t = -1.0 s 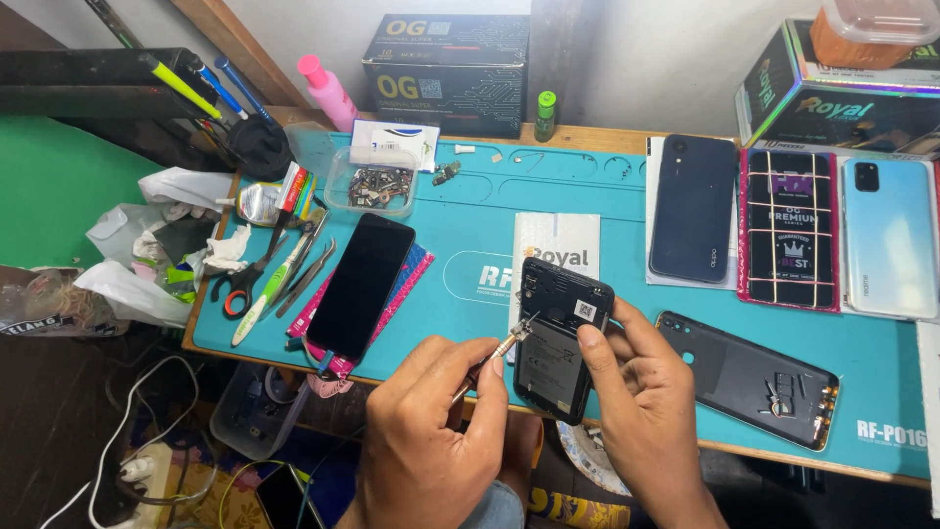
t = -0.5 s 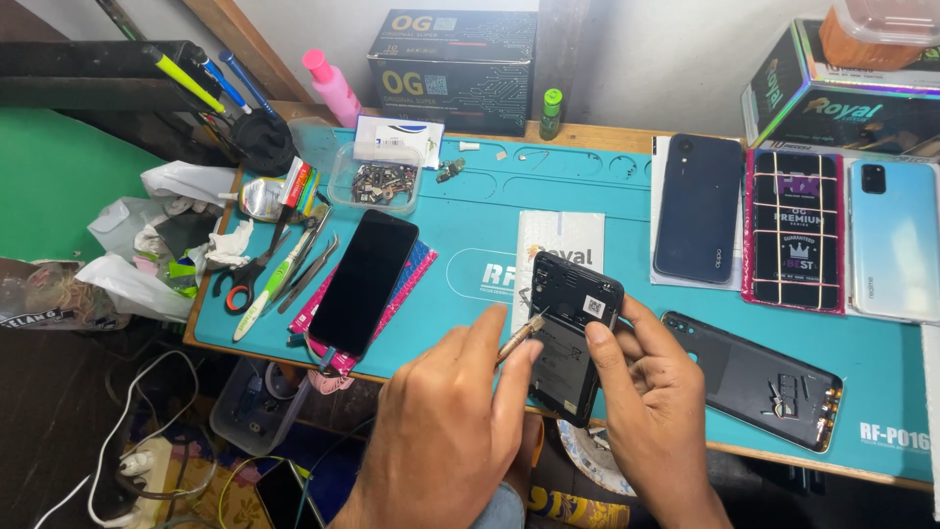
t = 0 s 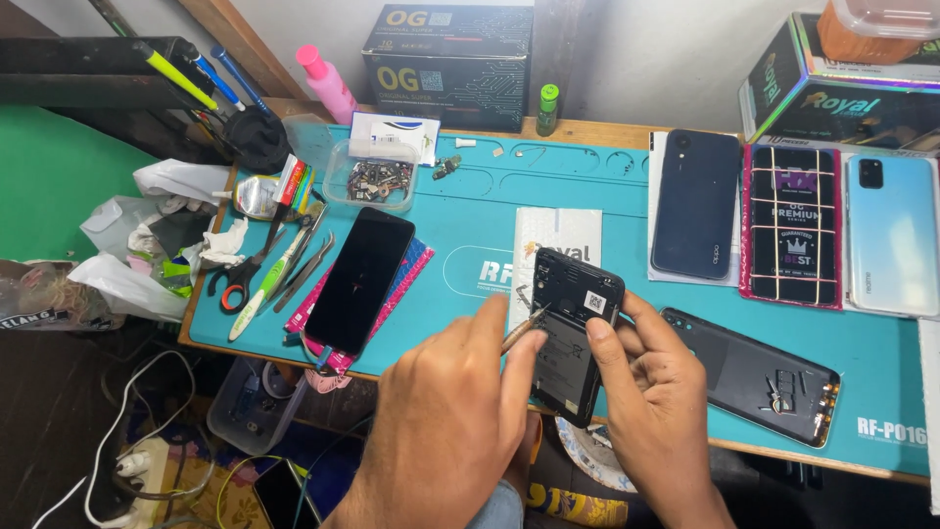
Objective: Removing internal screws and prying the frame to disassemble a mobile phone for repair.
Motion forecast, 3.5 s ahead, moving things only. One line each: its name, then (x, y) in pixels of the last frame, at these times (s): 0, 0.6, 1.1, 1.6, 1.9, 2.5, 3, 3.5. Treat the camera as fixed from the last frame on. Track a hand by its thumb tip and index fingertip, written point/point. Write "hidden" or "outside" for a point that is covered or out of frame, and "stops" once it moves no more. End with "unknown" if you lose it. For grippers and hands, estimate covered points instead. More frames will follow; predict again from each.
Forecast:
small metal precision screwdriver: (519, 332) (533, 318) (533, 359) (557, 341) (554, 340) (525, 370) (527, 373) (562, 343)
left hand: (534, 345)/(509, 313) (538, 338)/(515, 351) (547, 359)/(546, 339) (541, 350)/(550, 340) (539, 350)/(544, 336) (545, 368)/(545, 355) (546, 369)/(550, 361) (560, 351)/(566, 330)
right hand: (594, 321)/(584, 278) (597, 320)/(585, 279) (599, 328)/(584, 323) (586, 336)/(575, 339) (586, 334)/(572, 335) (601, 328)/(583, 328) (597, 334)/(586, 334) (608, 334)/(607, 275)

